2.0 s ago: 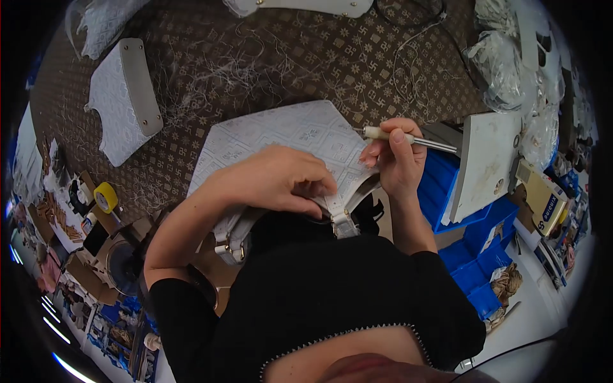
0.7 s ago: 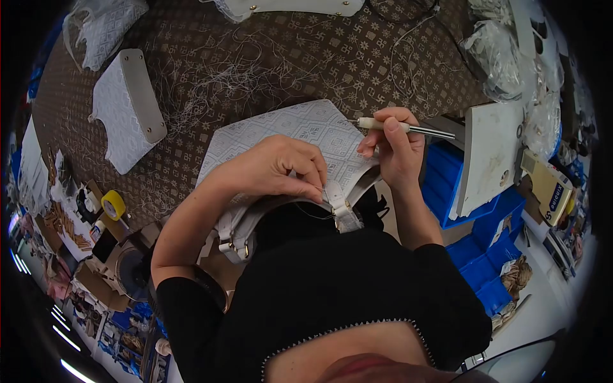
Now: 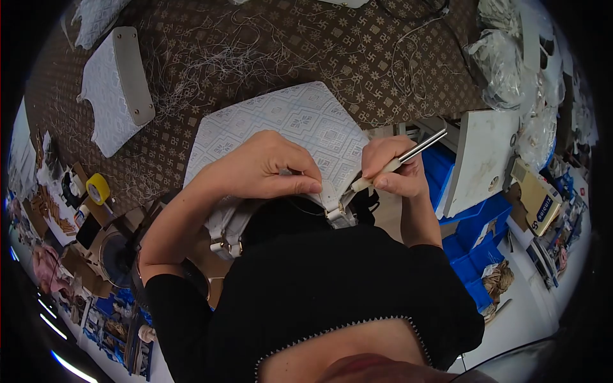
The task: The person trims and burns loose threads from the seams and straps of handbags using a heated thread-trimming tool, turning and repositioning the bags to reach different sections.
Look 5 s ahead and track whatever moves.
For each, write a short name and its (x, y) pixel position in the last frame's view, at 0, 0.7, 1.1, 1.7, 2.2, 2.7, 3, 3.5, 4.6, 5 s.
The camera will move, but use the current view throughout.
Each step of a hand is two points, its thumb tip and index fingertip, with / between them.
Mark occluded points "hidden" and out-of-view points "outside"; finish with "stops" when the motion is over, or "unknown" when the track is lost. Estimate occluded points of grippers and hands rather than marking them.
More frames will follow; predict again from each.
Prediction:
white patterned handbag: (278, 134) (274, 134) (275, 134) (275, 135) (271, 135) (271, 135) (271, 136) (271, 135) (290, 132) (290, 128)
heated thread-trimming pen: (397, 162) (392, 168) (392, 169) (392, 168) (381, 170) (379, 172) (379, 173) (379, 172) (358, 174) (344, 141)
right hand: (376, 184)/(368, 175) (364, 189)/(362, 183) (363, 191)/(360, 184) (362, 190)/(359, 183) (353, 195)/(348, 190) (350, 198)/(346, 191) (349, 198)/(345, 191) (349, 197)/(345, 191) (337, 192)/(326, 170) (327, 144)/(317, 135)

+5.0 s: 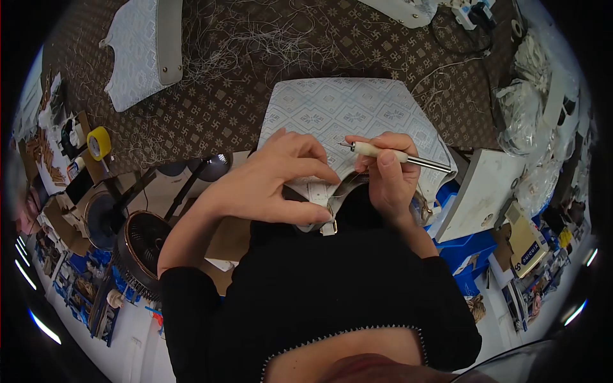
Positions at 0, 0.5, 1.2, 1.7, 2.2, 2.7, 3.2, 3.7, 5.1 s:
heated thread-trimming pen: (398, 156) (401, 193) (391, 195) (390, 194) (398, 186) stops
left hand: (315, 209)/(326, 185) (321, 188)/(321, 185) (322, 187)/(323, 183) (320, 185)/(322, 183) (304, 205)/(336, 180) (299, 203)/(311, 188) (298, 205)/(301, 194) (302, 202)/(309, 188) (302, 189)/(303, 184)
right hand: (382, 155)/(374, 144) (372, 201)/(371, 193) (358, 205)/(357, 197) (357, 205)/(354, 196) (371, 193)/(367, 185) stops

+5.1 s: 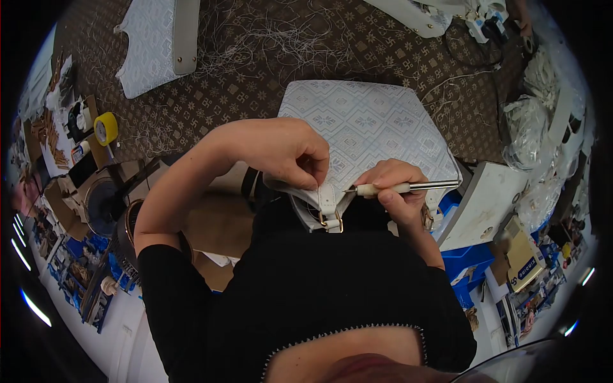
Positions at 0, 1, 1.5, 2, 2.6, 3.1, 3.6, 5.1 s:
white patterned handbag: (361, 132) (362, 132) (358, 130) (357, 129) (356, 129) (358, 129) (400, 131) (403, 146)
heated thread-trimming pen: (404, 188) (405, 187) (390, 193) (386, 193) (384, 194) (384, 193) (411, 157) (486, 144)
left hand: (311, 187)/(313, 183) (317, 192)/(319, 188) (315, 188)/(317, 181) (318, 184)/(319, 178) (317, 186)/(317, 180) (316, 184)/(319, 173) (317, 205)/(351, 160) (384, 233)/(375, 208)
right hand: (379, 195)/(375, 185) (379, 194)/(374, 185) (359, 208)/(357, 194) (353, 207)/(351, 196) (350, 207)/(348, 196) (351, 205)/(349, 196) (381, 163)/(377, 150) (485, 127)/(482, 110)

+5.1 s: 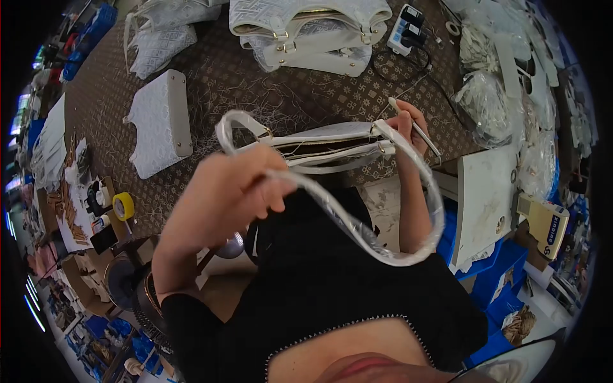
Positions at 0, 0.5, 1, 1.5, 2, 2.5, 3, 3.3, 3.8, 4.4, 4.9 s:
white patterned handbag: (316, 148) (315, 156) (303, 155) (301, 155) (293, 135) (291, 133) (290, 134) (290, 131) (292, 127) stops
heated thread-trimming pen: (414, 125) (426, 128) (410, 130) (407, 131) (394, 137) (397, 141) (395, 136) (394, 132) (395, 133) (392, 131) (390, 128)
left hand: (280, 181)/(280, 176) (232, 134)/(238, 142) (250, 162)/(247, 155) (343, 154)/(339, 150) (335, 127)/(324, 123) (333, 131)/(325, 130) (339, 133)/(327, 110) (342, 128)/(321, 116) (342, 122)/(332, 119) (343, 125)/(339, 125) (344, 128)/(340, 127)
right hand: (403, 113)/(397, 102) (424, 115)/(415, 105) (408, 116)/(398, 107) (405, 116)/(395, 108) (388, 123)/(379, 113) (396, 130)/(384, 115) (393, 124)/(382, 112) (393, 120)/(380, 108) (392, 120)/(380, 109) (373, 127)/(373, 117) (368, 123)/(368, 116)

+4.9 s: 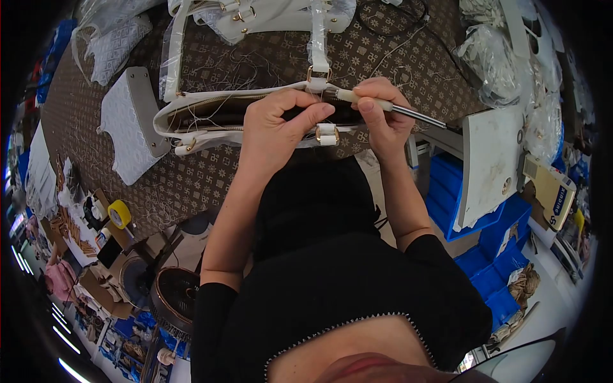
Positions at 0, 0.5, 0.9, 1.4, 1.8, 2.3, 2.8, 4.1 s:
white patterned handbag: (261, 116) (260, 116) (260, 117) (258, 118) (255, 119) (255, 118) (255, 119) (234, 130)
heated thread-trimming pen: (389, 106) (388, 107) (388, 107) (386, 120) (375, 121) (374, 119) (373, 118) (270, 140)
left hand: (328, 110)/(322, 107) (328, 111)/(323, 107) (327, 111)/(322, 108) (325, 114)/(319, 113) (321, 115)/(317, 114) (321, 116)/(315, 116) (321, 116)/(315, 116) (198, 118)/(205, 122)

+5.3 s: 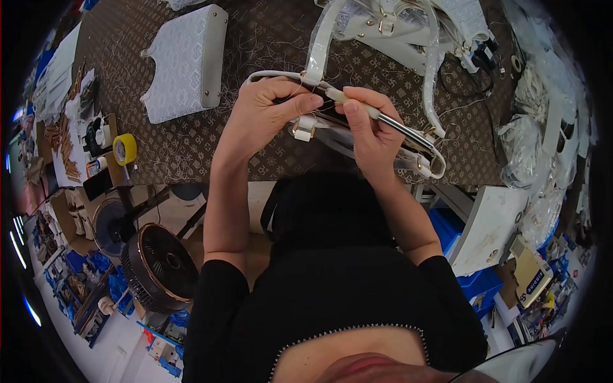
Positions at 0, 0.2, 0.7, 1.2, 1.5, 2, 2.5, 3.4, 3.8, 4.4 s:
white patterned handbag: (347, 123) (346, 122) (346, 121) (342, 120) (342, 120) (341, 120) (342, 120) (365, 145) (370, 151) (366, 155)
heated thread-trimming pen: (377, 115) (377, 114) (378, 117) (365, 120) (362, 119) (360, 118) (358, 116) (475, 192) (469, 209) (406, 201)
left hand: (317, 100)/(316, 100) (316, 99)/(315, 101) (310, 102)/(309, 101) (298, 92)/(301, 91) (292, 87)/(300, 91) (290, 90)/(297, 97) (294, 92)/(299, 96) (298, 139)/(300, 136) (331, 166)/(318, 167) (333, 167)/(328, 168)
right hand: (346, 105)/(346, 91) (346, 104)/(346, 90) (349, 106)/(349, 92) (336, 112)/(336, 92) (333, 111)/(335, 89) (330, 109)/(332, 86) (328, 106)/(330, 85) (469, 202)/(473, 168) (456, 216)/(465, 186) (375, 208)/(375, 189)

